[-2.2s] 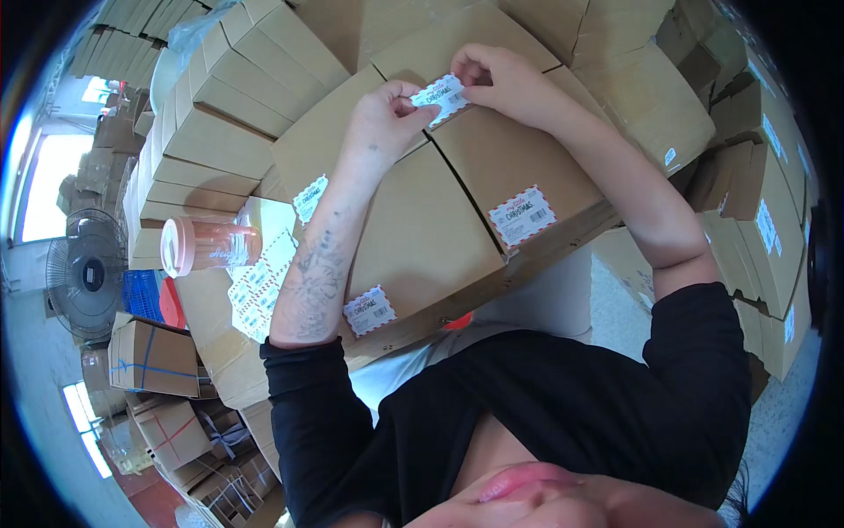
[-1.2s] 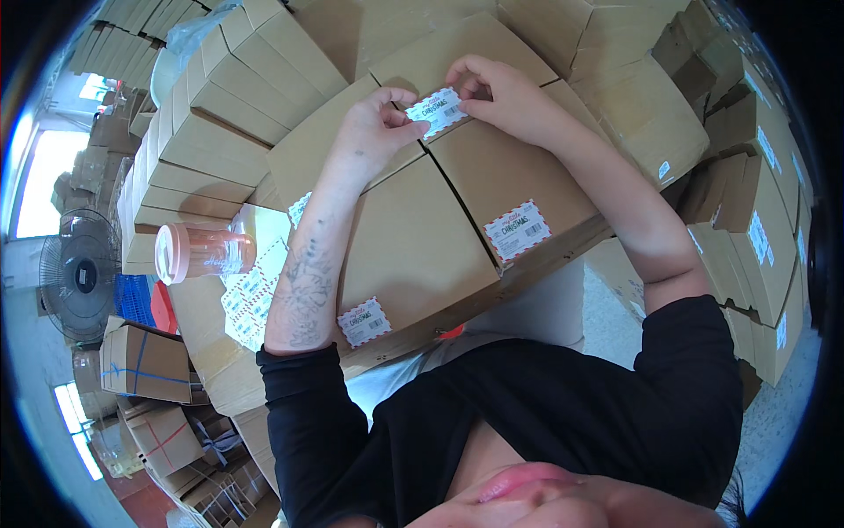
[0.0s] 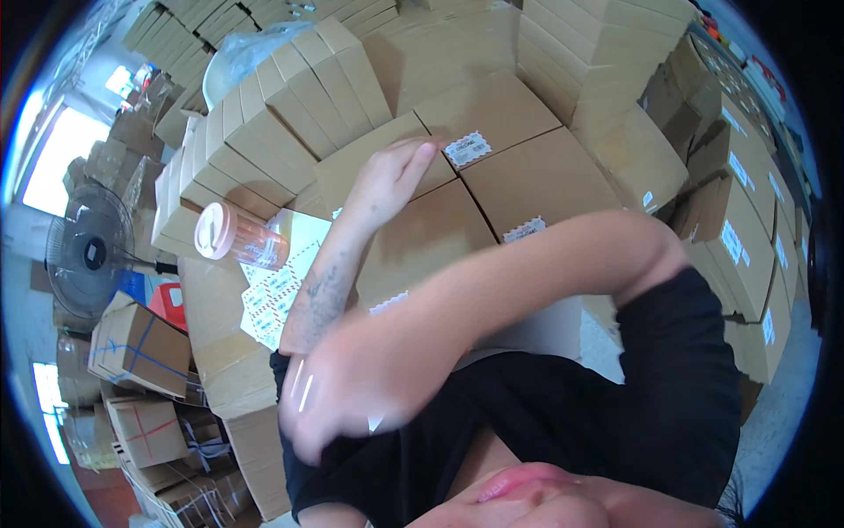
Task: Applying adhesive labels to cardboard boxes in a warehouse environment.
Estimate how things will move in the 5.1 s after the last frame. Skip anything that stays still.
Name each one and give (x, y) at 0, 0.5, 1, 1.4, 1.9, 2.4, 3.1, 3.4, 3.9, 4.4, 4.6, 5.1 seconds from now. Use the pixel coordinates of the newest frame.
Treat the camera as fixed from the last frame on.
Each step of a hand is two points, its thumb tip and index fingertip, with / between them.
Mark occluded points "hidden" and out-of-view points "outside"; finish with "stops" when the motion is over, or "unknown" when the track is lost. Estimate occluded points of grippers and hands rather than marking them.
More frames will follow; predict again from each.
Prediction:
left hand: (432, 146)/(443, 147) (449, 193)/(459, 205) (457, 202)/(460, 208) (470, 199)/(470, 208) (470, 199)/(470, 210) (472, 200)/(470, 210) (473, 197)/(472, 209) (479, 192)/(481, 203) (484, 188)/(486, 201) (479, 190)/(482, 202) stops
right hand: (340, 440)/(329, 447) outside outside outside outside outside outside outside outside outside outside outside

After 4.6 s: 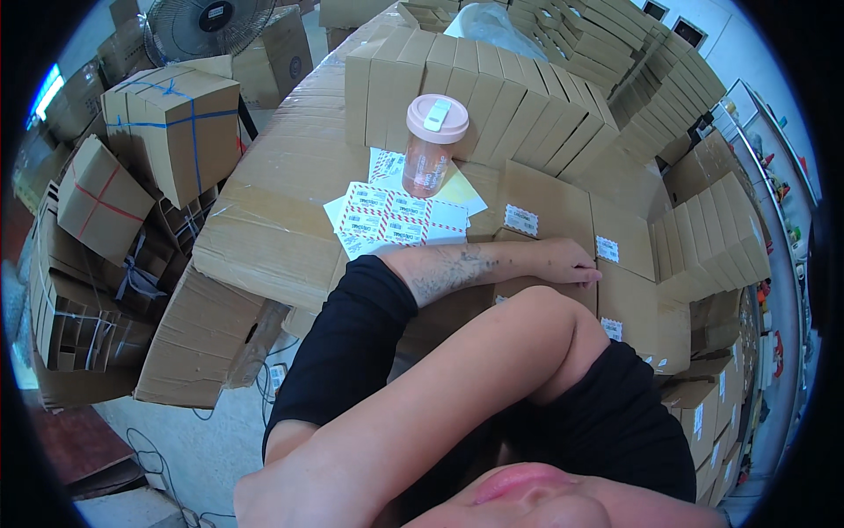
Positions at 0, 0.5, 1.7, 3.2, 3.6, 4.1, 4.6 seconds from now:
sheet of red-striped labels: (402, 219) (402, 219) (402, 219) (397, 214) (392, 211) (411, 225) (425, 240)
white sheet of small labels: (458, 191) (458, 191) (458, 191) (458, 191) (349, 190) (351, 191) (357, 201)
left hand: (598, 278)/(584, 287) (595, 279)/(581, 286) (608, 287)/(590, 276) (376, 242)/(358, 198) (356, 233)/(346, 200) (350, 196)/(357, 187) (351, 195)/(363, 190)
right hand: outside outside (399, 482)/(357, 480) (402, 267)/(395, 231) (414, 251)/(403, 220) (452, 242)/(422, 227) (378, 191)/(376, 174)

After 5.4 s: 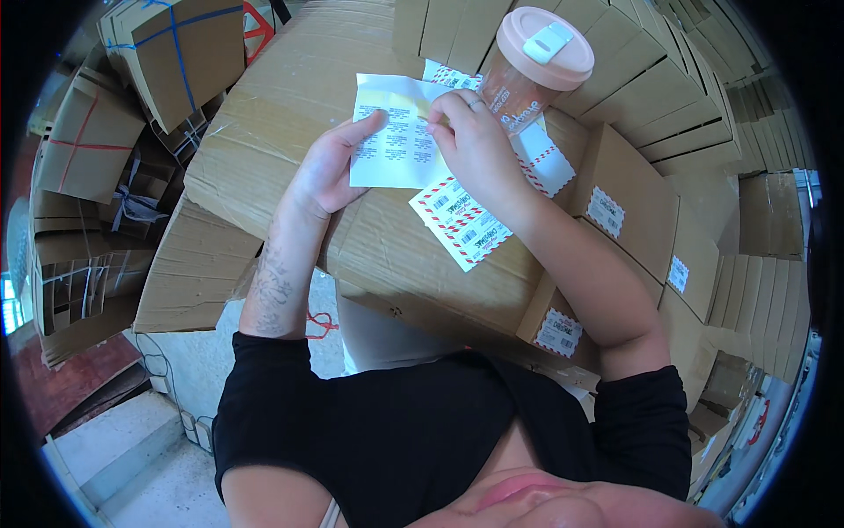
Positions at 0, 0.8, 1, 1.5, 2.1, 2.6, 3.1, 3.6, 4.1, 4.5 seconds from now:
right hand: (432, 128)/(438, 120) (429, 136)/(426, 108) (434, 134)/(427, 107) (438, 149)/(422, 107) (436, 156)/(410, 105) (433, 160)/(410, 110) (437, 153)/(414, 102) (441, 153)/(414, 104) (443, 150)/(411, 107) (444, 159)/(405, 114)

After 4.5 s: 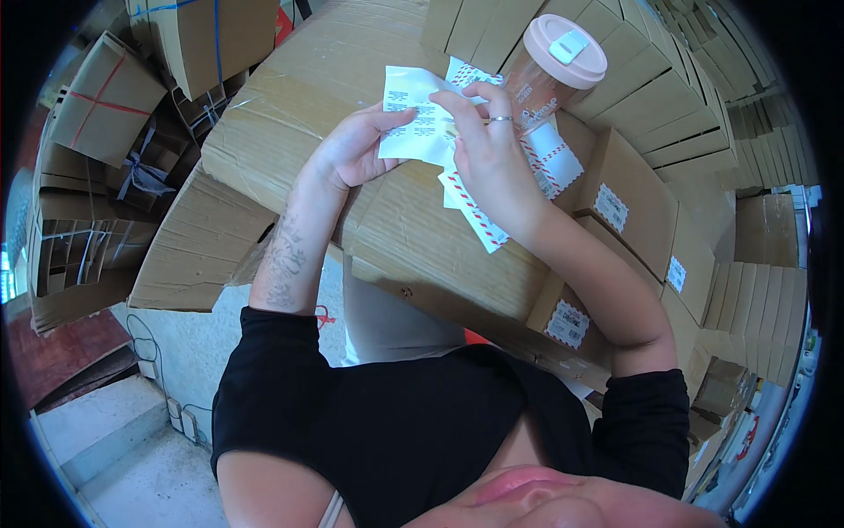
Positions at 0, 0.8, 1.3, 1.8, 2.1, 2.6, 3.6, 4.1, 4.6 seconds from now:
white sheet of small labels: (421, 116) (442, 118) (454, 117) (462, 114) (453, 114) stops
small white label: hidden hidden hidden hidden hidden (619, 316) (598, 329) stops
small white label: hidden (652, 172) (641, 166) (637, 158) (639, 160) (634, 262) (608, 291) (677, 292) (685, 275)
small white label: hidden (641, 243) (637, 241) (632, 235) hidden hidden hidden (672, 344) hidden
left hand: (410, 107)/(429, 100) (383, 105)/(399, 103) (377, 104)/(391, 101) (370, 102)/(394, 103) (373, 102)/(387, 100) (365, 101)/(383, 98) (357, 94)/(379, 98) stops
right hand: (467, 147)/(438, 99) (637, 218)/(649, 178) (631, 219)/(640, 174) (630, 218)/(635, 169) (631, 215)/(643, 167) (623, 316)/(633, 272) (586, 334)/(612, 302) (671, 300)/(672, 298) (682, 273)/(686, 278)

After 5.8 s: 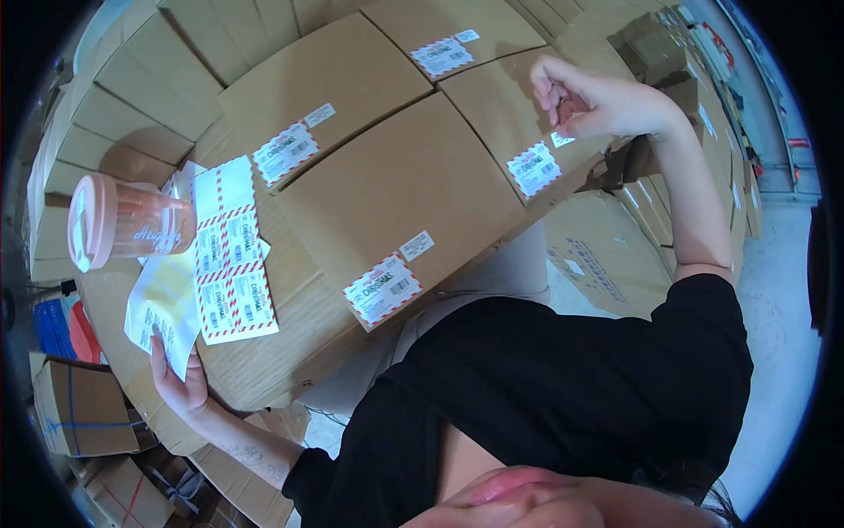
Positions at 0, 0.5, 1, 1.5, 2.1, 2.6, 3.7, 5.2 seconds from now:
flat brown cardboard box: (400, 205) (400, 205) (400, 205) (400, 205) (368, 210) (523, 136) outside (294, 39)
flat brown cardboard box: (508, 119) (508, 119) (508, 119) (508, 119) (508, 119) (555, 193) (509, 29) (340, 110)
flat brown cardboard box: (448, 29) (448, 29) (448, 29) (448, 29) (448, 29) (448, 29) (495, 63) (352, 140)
small white label: (417, 246) (417, 246) (417, 246) (417, 246) (395, 270) (546, 175) outside (284, 53)
small white label: (562, 137) (555, 143) (553, 143) (540, 147) (509, 167) hidden hidden hidden
left hand: (151, 342)/(157, 317) (149, 342)/(155, 315) (147, 342)/(153, 315) (163, 378)/(152, 367) (294, 326)/(220, 289) (485, 221)/(429, 167) outside (191, 133)/(224, 114)
right hand: (563, 129)/(550, 101) (559, 134)/(545, 112) (556, 133)/(542, 112) (548, 139)/(549, 106) (569, 133)/(558, 100) (631, 188)/(593, 127) outside (411, 28)/(409, 2)

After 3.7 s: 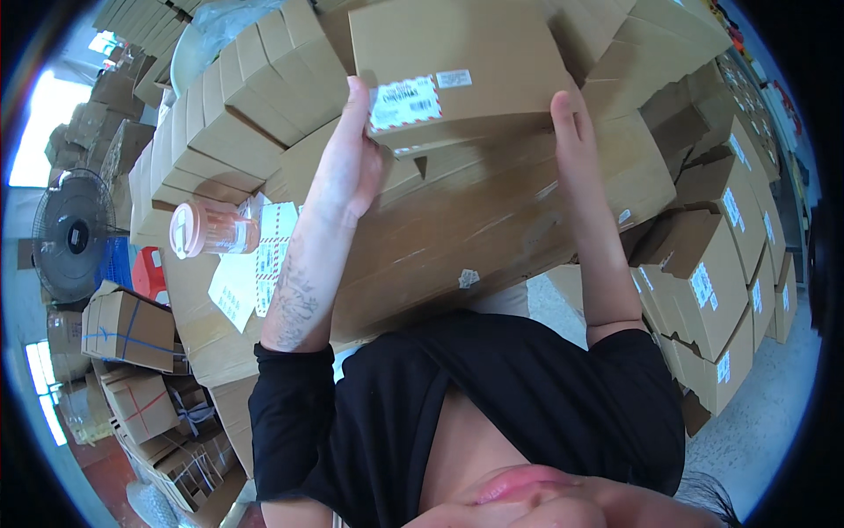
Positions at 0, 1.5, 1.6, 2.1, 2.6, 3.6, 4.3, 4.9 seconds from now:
flat brown cardboard box: (455, 63) (322, 132) (322, 132) (325, 129) (327, 126) outside hidden hidden
flat brown cardboard box: (462, 139) (351, 196) (352, 196) (354, 193) (357, 190) (414, 33) hidden hidden
flat brown cardboard box: (464, 161) (366, 209) (367, 209) (368, 205) (371, 202) (426, 72) hidden hidden
flat brown cardboard box: (310, 165) (310, 165) (310, 165) (348, 227) (353, 225) (404, 124) hidden hidden
small white label: (454, 79) (303, 161) (303, 161) (302, 154) (308, 153) hidden hidden hidden
tall stack of brown boxes: (640, 46) (640, 46) (640, 46) (640, 46) (640, 46) (640, 46) (640, 46) (618, 17)
left hand: (360, 86)/(396, 84) (254, 195)/(278, 179) (252, 194)/(277, 179) (248, 181)/(280, 168) (241, 186)/(277, 166) (187, 50)/(259, 22) unknown
right hand: (557, 89)/(549, 65) (390, 140)/(411, 97) (391, 140)/(411, 96) (396, 130)/(410, 92) (400, 122)/(409, 94) unknown

